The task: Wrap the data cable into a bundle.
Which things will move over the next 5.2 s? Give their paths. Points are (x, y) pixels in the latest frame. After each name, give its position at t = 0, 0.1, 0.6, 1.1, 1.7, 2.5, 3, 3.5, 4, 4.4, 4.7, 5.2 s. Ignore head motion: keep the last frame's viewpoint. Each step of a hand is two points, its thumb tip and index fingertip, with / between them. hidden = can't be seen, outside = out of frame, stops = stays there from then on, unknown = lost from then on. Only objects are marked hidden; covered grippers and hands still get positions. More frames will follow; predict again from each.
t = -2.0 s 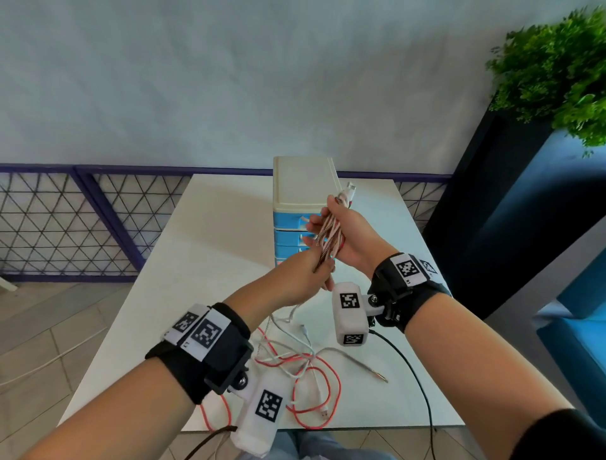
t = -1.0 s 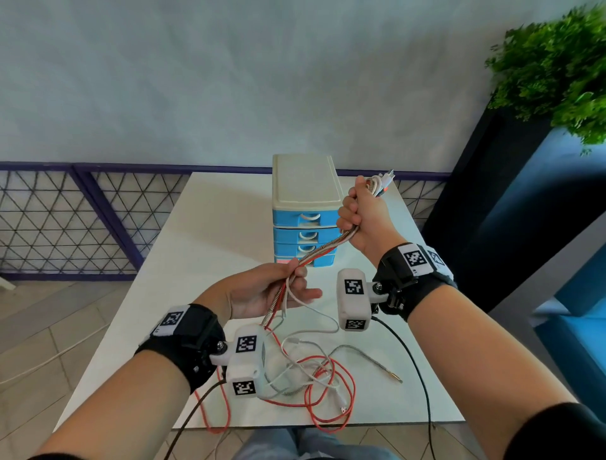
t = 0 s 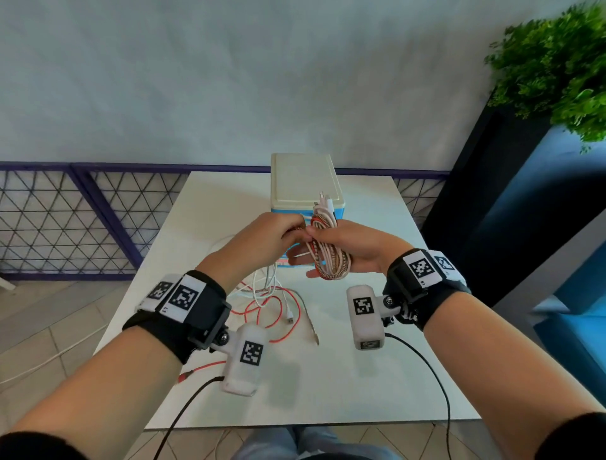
bunch of red and white data cables: (328, 247) (330, 248) (328, 243) (337, 229) (330, 234) (321, 235) (326, 240) (345, 237) (359, 232) (330, 256) stops
left hand: (306, 232)/(302, 238) (309, 233)/(300, 225) (308, 226)/(292, 233) (289, 226)/(295, 256) (309, 229)/(308, 251) (340, 266)/(338, 280) (333, 289)/(323, 298) (301, 255)/(303, 281) (293, 260)/(292, 278) (301, 241)/(308, 248) (297, 241)/(297, 239) (293, 229)/(288, 249)
right hand: (305, 231)/(294, 242) (306, 233)/(289, 245) (303, 219)/(302, 237) (322, 202)/(318, 218) (318, 199)/(316, 224) (306, 202)/(310, 214) (324, 186)/(322, 207) (343, 190)/(343, 209) (343, 199)/(340, 211) (308, 235)/(294, 252) (298, 245)/(295, 255) (297, 250)/(296, 256)

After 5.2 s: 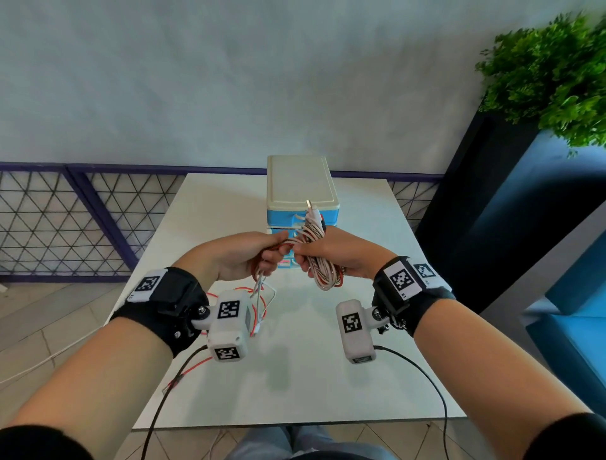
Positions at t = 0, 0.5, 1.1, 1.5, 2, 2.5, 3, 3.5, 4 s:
bunch of red and white data cables: (320, 254) (327, 248) (319, 251) (318, 248) (315, 250) (321, 245) (343, 237) (324, 253) (317, 271)
left hand: (288, 229)/(283, 248) (277, 238)/(279, 269) (310, 249)/(304, 266) (326, 245)/(317, 266) (309, 280)/(308, 301) (324, 286)/(315, 300) (292, 270)/(306, 298) (301, 270)/(286, 251) (311, 272)/(299, 227)
right hand: (292, 249)/(291, 255) (301, 241)/(303, 246) (298, 219)/(296, 243) (287, 230)/(285, 251) (298, 227)/(296, 237) (312, 205)/(313, 222) (330, 199)/(336, 212) (299, 229)/(298, 237) (284, 254)/(281, 265)

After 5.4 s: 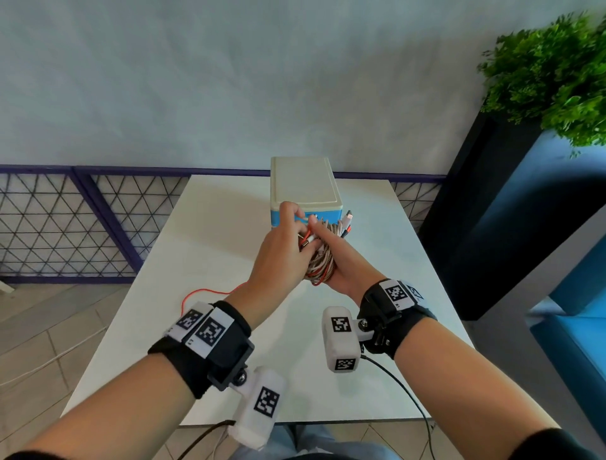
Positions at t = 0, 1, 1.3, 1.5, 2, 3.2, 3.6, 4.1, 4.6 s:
bunch of red and white data cables: (322, 252) (320, 254) (318, 253) (325, 250) (347, 235) (329, 250) (333, 246) (330, 247) (341, 241)
left hand: (318, 235)/(305, 217) (296, 244)/(314, 237) (284, 228)/(303, 228) (288, 226)/(308, 225) (329, 259)/(347, 277) (314, 235)/(310, 233) (311, 229)/(314, 242) (317, 260)/(312, 250) (302, 235)/(309, 245)
right hand: (311, 220)/(298, 231) (303, 236)/(303, 237) (294, 246)/(301, 240) (312, 239)/(311, 238) (333, 222)/(331, 230) (316, 233)/(310, 230) (319, 228)/(318, 231) (318, 226)/(315, 230) (326, 218)/(329, 225)

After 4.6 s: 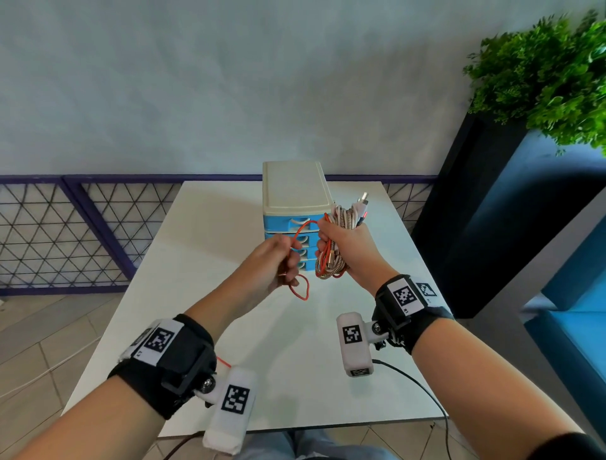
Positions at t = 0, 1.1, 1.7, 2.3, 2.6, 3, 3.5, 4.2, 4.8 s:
bunch of red and white data cables: (333, 245) (348, 234) (325, 262) (330, 250) (329, 256) (354, 236) (330, 261) (336, 247) (350, 238)
left hand: (294, 239)/(302, 249) (307, 298)/(306, 320) (302, 231)/(287, 230) (316, 243)/(320, 253) (329, 251)/(325, 262) (306, 299)/(304, 320) (305, 238)/(296, 243) (331, 255)/(332, 257) (304, 289)/(307, 307)
right hand: (318, 222)/(321, 229) (336, 218)/(337, 220) (305, 248)/(295, 239) (313, 216)/(311, 237) (300, 238)/(300, 247) (342, 222)/(343, 221) (308, 253)/(301, 247) (316, 211)/(306, 228) (339, 216)/(338, 223)

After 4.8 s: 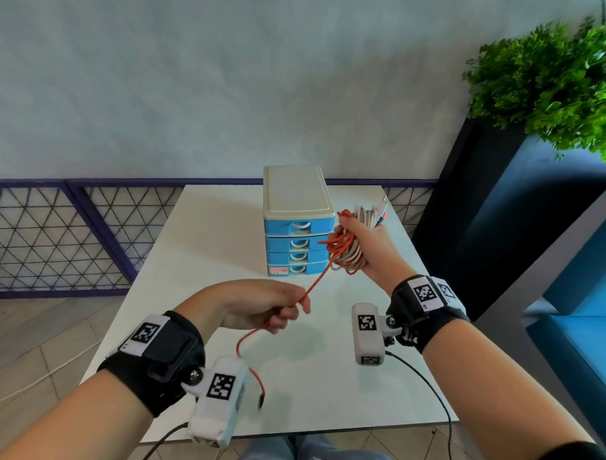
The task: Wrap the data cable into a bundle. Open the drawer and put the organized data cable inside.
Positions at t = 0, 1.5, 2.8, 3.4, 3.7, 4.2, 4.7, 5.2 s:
bunch of red and white data cables: (349, 242) (331, 257) (329, 258) (313, 269) (320, 278) (317, 298) (289, 280) (299, 293)
left hand: (304, 293)/(307, 311) (323, 258)/(321, 263) (303, 262)/(298, 246) (308, 272)/(292, 222) (292, 279)/(321, 229) (297, 268)/(307, 260) (283, 278)/(283, 271) (288, 309)/(300, 294)
right hand: (339, 220)/(337, 228) (309, 229)/(306, 234) (310, 245)/(307, 248) (289, 263)/(291, 256) (292, 272)/(293, 274) (286, 301)/(289, 301) (286, 313)/(301, 245) (301, 304)/(299, 289)

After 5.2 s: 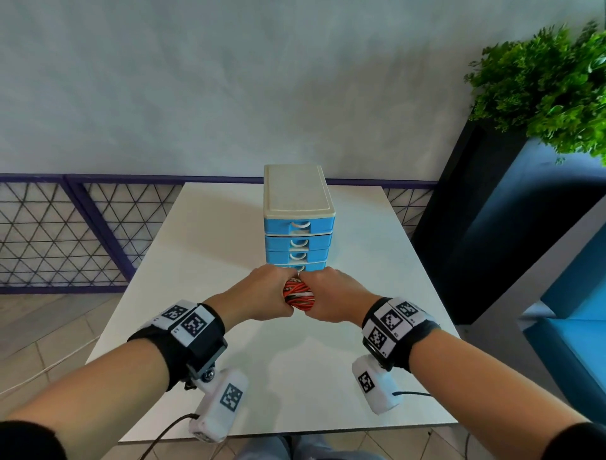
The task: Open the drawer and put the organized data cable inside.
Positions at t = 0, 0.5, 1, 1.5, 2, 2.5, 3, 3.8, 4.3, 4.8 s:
bunch of red and white data cables: (298, 293) (315, 257) (312, 259) (315, 265) (319, 258) (324, 213) (300, 236) (295, 237) stops
blue plastic drawer: (299, 226) (299, 226) (299, 226) (304, 224) (302, 234) (307, 256) (297, 259) stops
left hand: (287, 309)/(299, 294) (275, 217)/(286, 217) (284, 237)/(296, 230) (283, 232)/(299, 226) (281, 216)/(296, 223) (287, 266)/(281, 225) (284, 224)/(300, 213) (287, 228)/(297, 221) (294, 223)/(292, 211) (286, 257)/(291, 224)
right hand: (300, 304)/(298, 288) (327, 260)/(326, 258) (325, 263)/(323, 259) (327, 271)/(323, 264) (334, 271)/(327, 261) (336, 226)/(337, 214) (321, 239)/(319, 229) (306, 243)/(311, 239) (299, 247)/(304, 221) (312, 251)/(304, 220)

